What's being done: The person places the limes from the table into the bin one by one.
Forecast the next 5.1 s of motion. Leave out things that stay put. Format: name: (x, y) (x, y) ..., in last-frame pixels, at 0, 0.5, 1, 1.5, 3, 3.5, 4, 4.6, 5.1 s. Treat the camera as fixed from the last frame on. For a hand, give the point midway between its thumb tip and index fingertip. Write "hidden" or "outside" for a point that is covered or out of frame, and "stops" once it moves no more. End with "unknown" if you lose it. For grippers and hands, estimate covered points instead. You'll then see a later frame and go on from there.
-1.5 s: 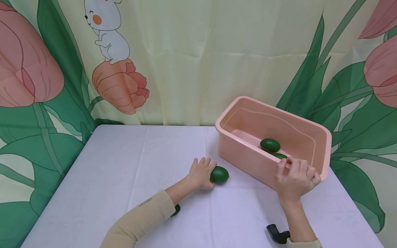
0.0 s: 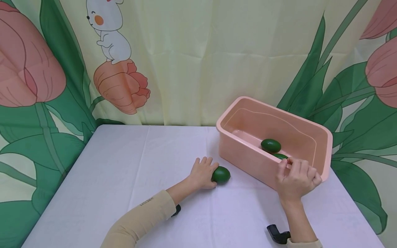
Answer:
green lime: (221, 175) (222, 173) (222, 168) (223, 164) (232, 148) (236, 141) (240, 133) (244, 124) (248, 120)
left hand: (219, 176) (220, 175) (221, 170) (222, 166) (231, 148) (235, 142) (239, 135) (243, 127) (248, 121)

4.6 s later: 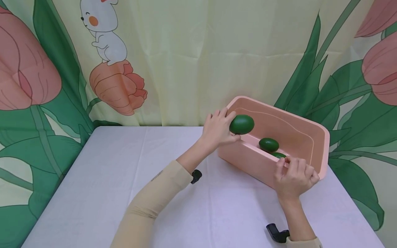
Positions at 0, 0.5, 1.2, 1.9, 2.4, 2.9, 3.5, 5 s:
green lime: (241, 124) (246, 120) (247, 117) (251, 116) (253, 117) (254, 118) (253, 121) (254, 142)
left hand: (240, 126) (246, 121) (247, 118) (250, 116) (252, 117) (254, 119) (252, 122) (253, 117)

